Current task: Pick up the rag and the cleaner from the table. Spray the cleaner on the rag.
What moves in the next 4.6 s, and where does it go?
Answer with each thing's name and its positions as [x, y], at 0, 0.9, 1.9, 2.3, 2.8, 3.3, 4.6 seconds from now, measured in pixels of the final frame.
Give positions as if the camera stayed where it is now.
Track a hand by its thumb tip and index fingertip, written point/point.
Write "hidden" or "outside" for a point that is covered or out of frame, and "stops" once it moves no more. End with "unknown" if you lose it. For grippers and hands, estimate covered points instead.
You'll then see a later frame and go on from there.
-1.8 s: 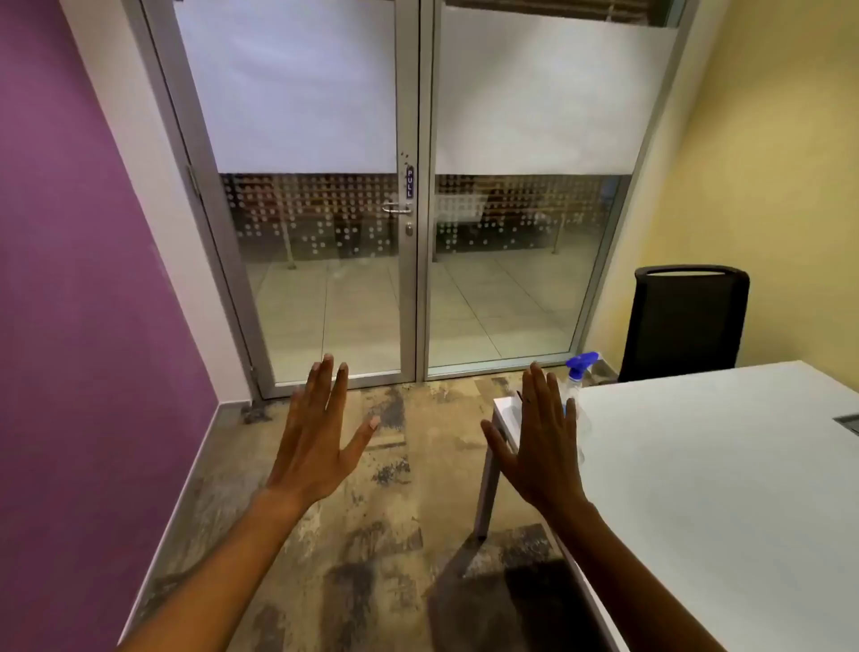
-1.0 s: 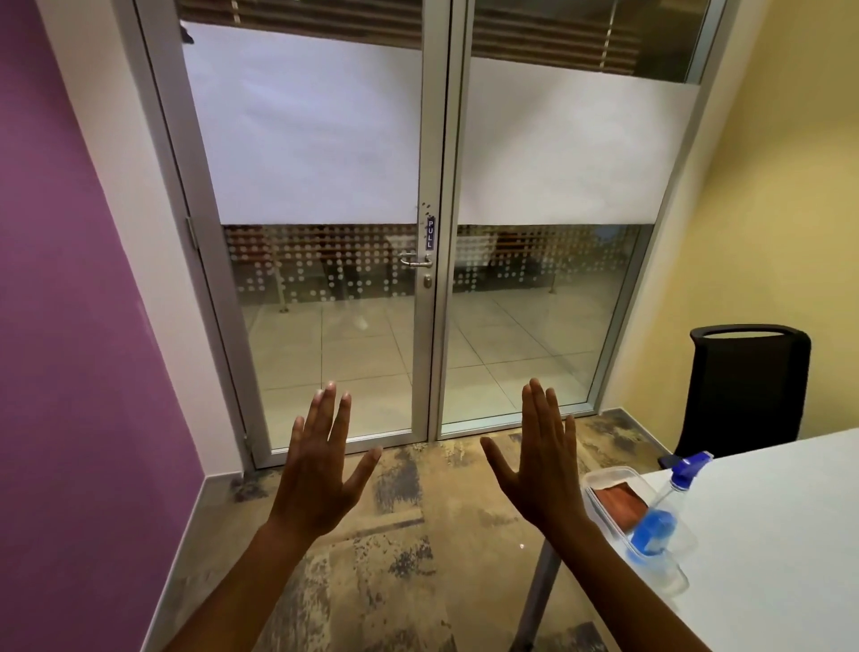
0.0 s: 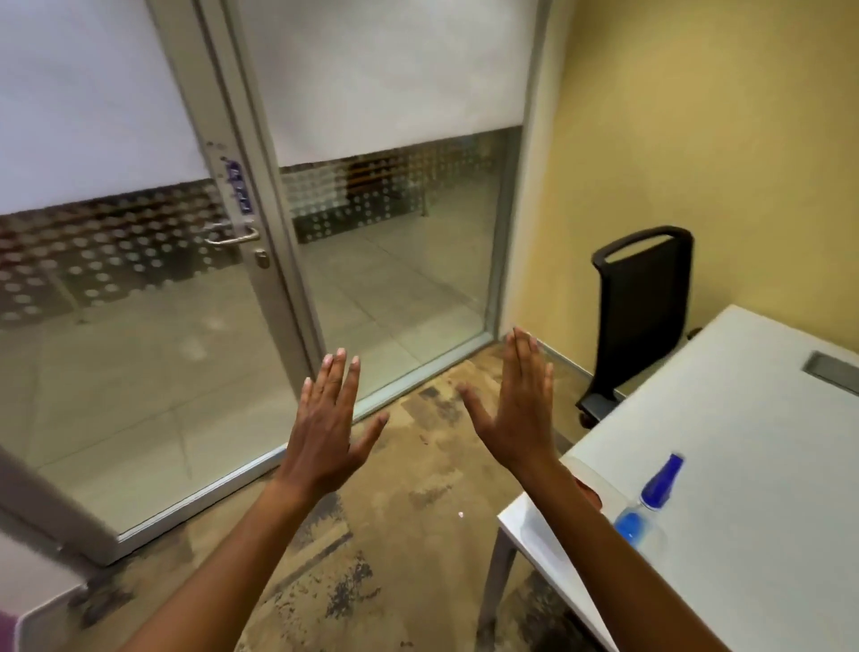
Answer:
orange rag: [591, 495] [591, 495] [591, 495] [566, 518] [563, 519] [581, 496] [500, 382]
blue cleaner spray bottle: [642, 512] [642, 512] [642, 512] [642, 512] [642, 512] [642, 512] [630, 493]
left hand: [386, 412]/[350, 355] [496, 431]/[498, 382] [582, 515]/[598, 509] [578, 530]/[605, 528] [580, 521]/[599, 527] [587, 474]/[588, 472] [492, 371]/[496, 368]
right hand: [464, 384]/[511, 333] [565, 477]/[629, 473] [612, 529]/[648, 534] [649, 556]/[685, 562] [664, 565]/[700, 570] [657, 522]/[697, 522] [623, 432]/[633, 422]

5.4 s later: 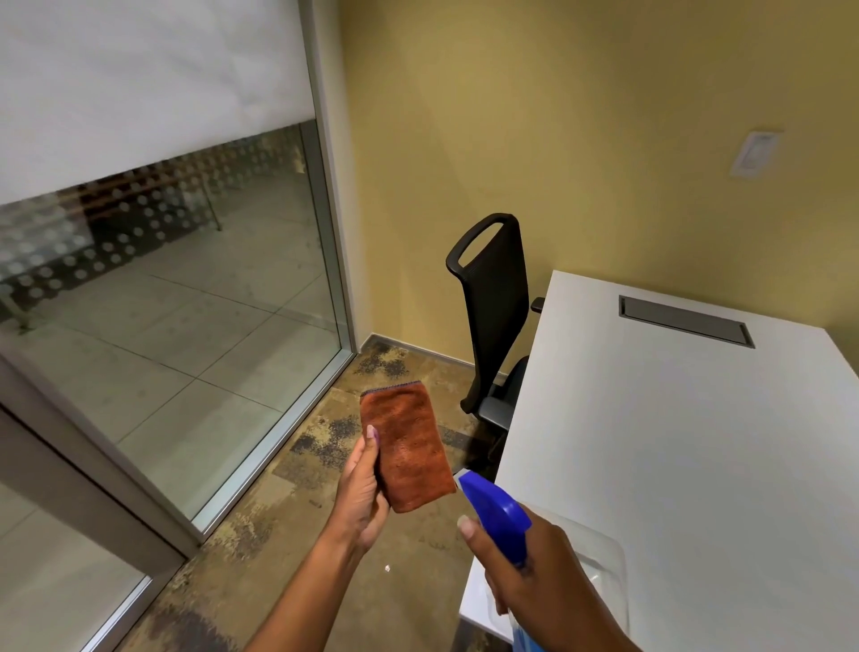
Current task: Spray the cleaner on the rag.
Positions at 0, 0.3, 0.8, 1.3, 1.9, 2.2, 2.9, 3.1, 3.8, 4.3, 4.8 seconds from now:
orange rag: [408, 446] [412, 447] [418, 448] [424, 453] [412, 460] [410, 468] [424, 475] [428, 476] [432, 488] [433, 546] [409, 545]
blue cleaner spray bottle: [518, 585] [519, 585] [523, 588] [520, 589] [606, 541] [592, 547] [599, 561] [603, 564] [631, 563] stops
left hand: [376, 430]/[390, 417] [378, 431]/[391, 418] [387, 432]/[400, 420] [392, 435]/[406, 423] [380, 443]/[395, 432] [376, 452]/[395, 442] [393, 457]/[407, 446] [397, 456]/[411, 445] [403, 458]/[423, 455] [409, 447]/[444, 473] [306, 496]/[340, 488]
right hand: [465, 527]/[478, 525] [469, 524]/[481, 530] [474, 530]/[490, 517] [468, 530]/[485, 521] [603, 491]/[603, 491] [585, 507]/[588, 506] [596, 524]/[605, 512] [602, 531]/[610, 518] [640, 484]/[674, 437] [457, 479]/[441, 478] [448, 552]/[423, 528]

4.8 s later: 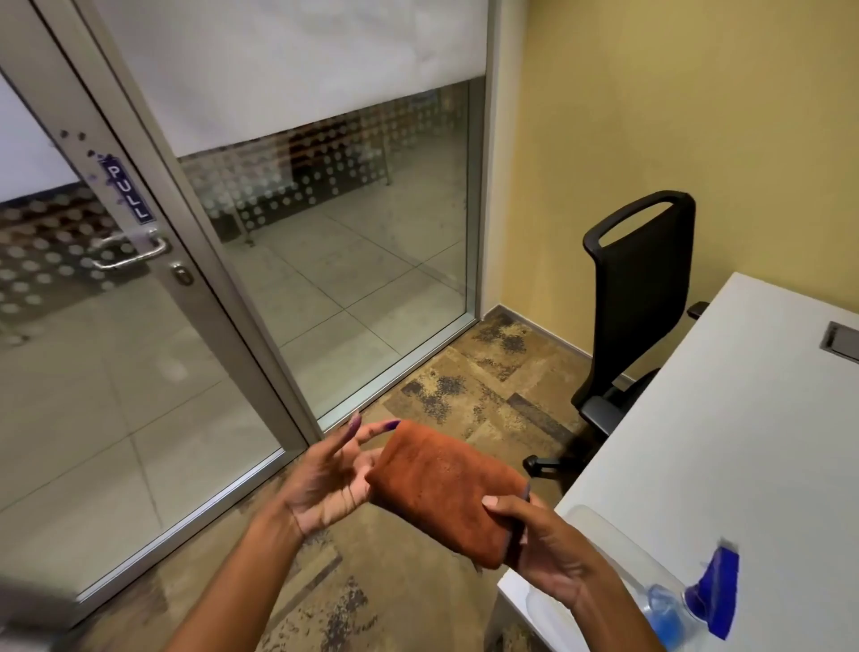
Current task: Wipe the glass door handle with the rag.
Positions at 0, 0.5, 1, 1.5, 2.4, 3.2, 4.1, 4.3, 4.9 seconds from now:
orange rag: [447, 493] [349, 459] [219, 385] [172, 307] [92, 119] [85, 128] [111, 177] [86, 139] [120, 193]
left hand: [370, 417]/[405, 423] [312, 438]/[320, 406] [184, 360]/[198, 339] [123, 294]/[143, 291] [69, 244]/[83, 246] [6, 92]/outside [12, 98]/outside [8, 95]/outside [6, 92]/outside
right hand: [479, 514]/[465, 485] [351, 478]/[350, 448] [216, 410]/[227, 382] [172, 312]/[169, 296] [84, 160]/[90, 119] [66, 170]/[79, 131] [87, 207]/[103, 168] [66, 178]/[78, 138] [95, 212]/[113, 187]

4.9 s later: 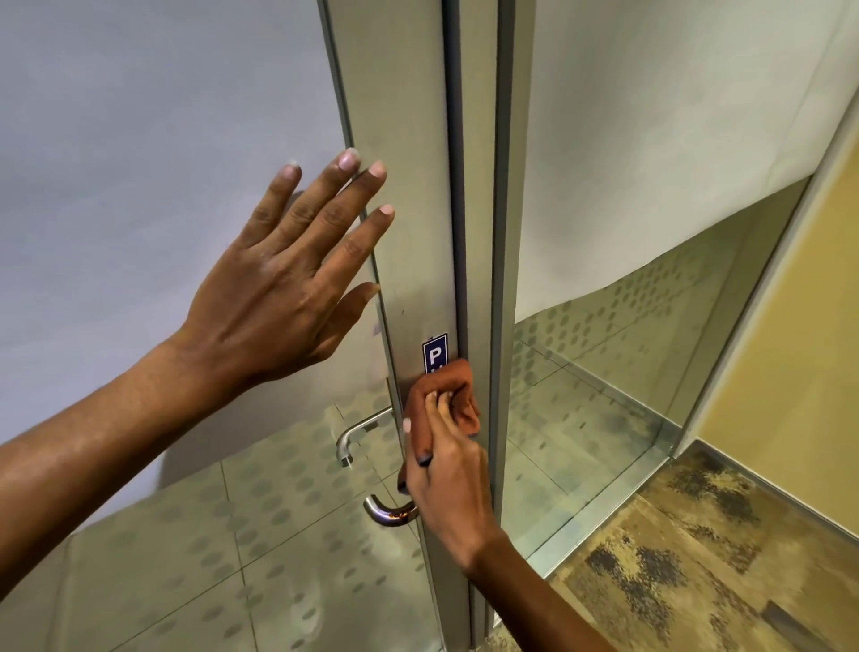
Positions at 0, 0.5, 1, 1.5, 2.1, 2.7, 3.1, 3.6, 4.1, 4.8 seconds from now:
orange rag: [440, 401] [433, 375] [436, 351] [450, 411] [414, 441] [426, 415] [438, 332] [431, 382] [458, 434] [543, 434]
right hand: [402, 437]/[427, 386] [402, 447]/[421, 376] [397, 402]/[428, 337] [436, 462]/[441, 398] [384, 500]/[405, 423] [388, 472]/[419, 396] [404, 389]/[431, 319] [425, 433]/[419, 386] [455, 436]/[436, 418] [564, 420]/[548, 407]

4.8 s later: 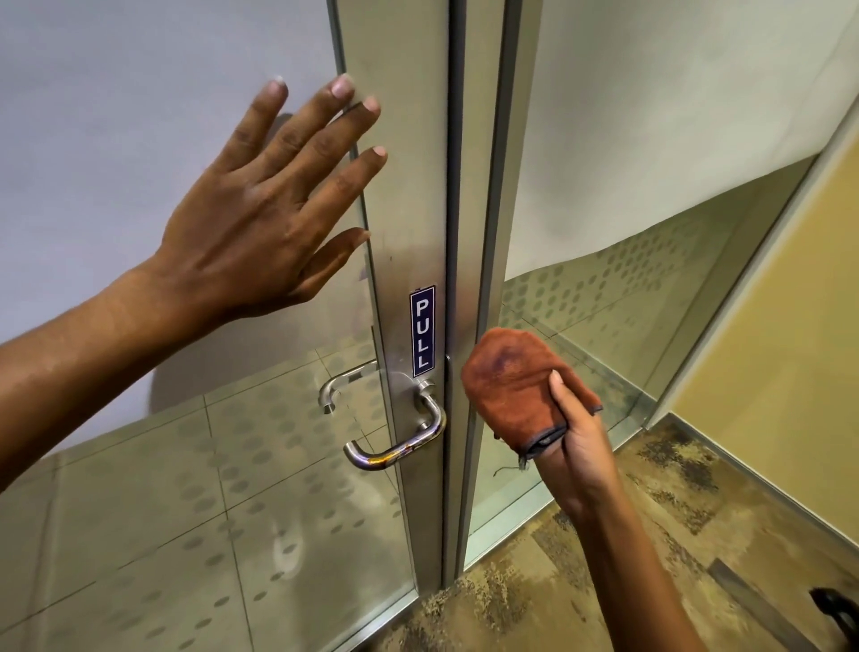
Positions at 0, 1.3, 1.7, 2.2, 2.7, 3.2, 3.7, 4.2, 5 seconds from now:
orange rag: [523, 390] [463, 375] [443, 394] [429, 430] [415, 425] [366, 466] [342, 456] [332, 447] [443, 438]
right hand: [545, 377]/[531, 365] [486, 356]/[469, 332] [464, 438]/[436, 397] [440, 494]/[415, 398] [392, 445]/[414, 422] [338, 498]/[385, 451] [316, 470]/[352, 441] [308, 476]/[307, 462] [472, 397]/[451, 414]

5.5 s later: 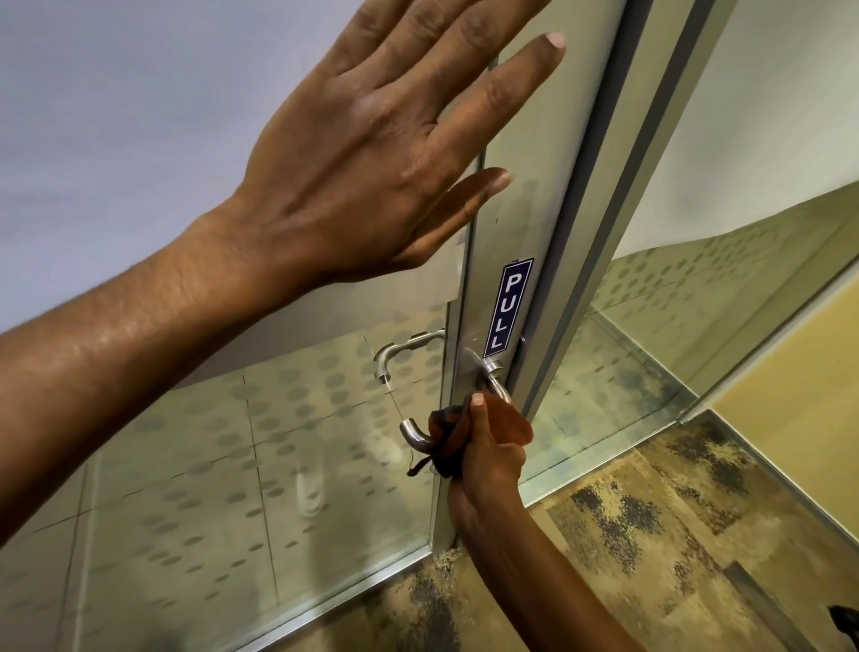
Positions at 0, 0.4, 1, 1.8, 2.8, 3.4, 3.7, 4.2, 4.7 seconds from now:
orange rag: [470, 430] [400, 442] [502, 439] [423, 452] [494, 416] [430, 454] [412, 464] [423, 415] [446, 458]
left hand: [504, 143]/[520, 8] [504, 146]/[535, 3] [502, 144]/outside [509, 146]/outside [499, 137]/outside [503, 144]/outside [508, 142]/outside [506, 137]/outside [505, 144]/outside
right hand: [472, 399]/[481, 412] [401, 410]/[394, 421] [464, 444]/[490, 404] [430, 493]/[398, 452] [496, 375]/[482, 382] [432, 418]/[413, 429] [399, 433]/[386, 439] [399, 431]/[422, 386] [438, 471]/[440, 456]

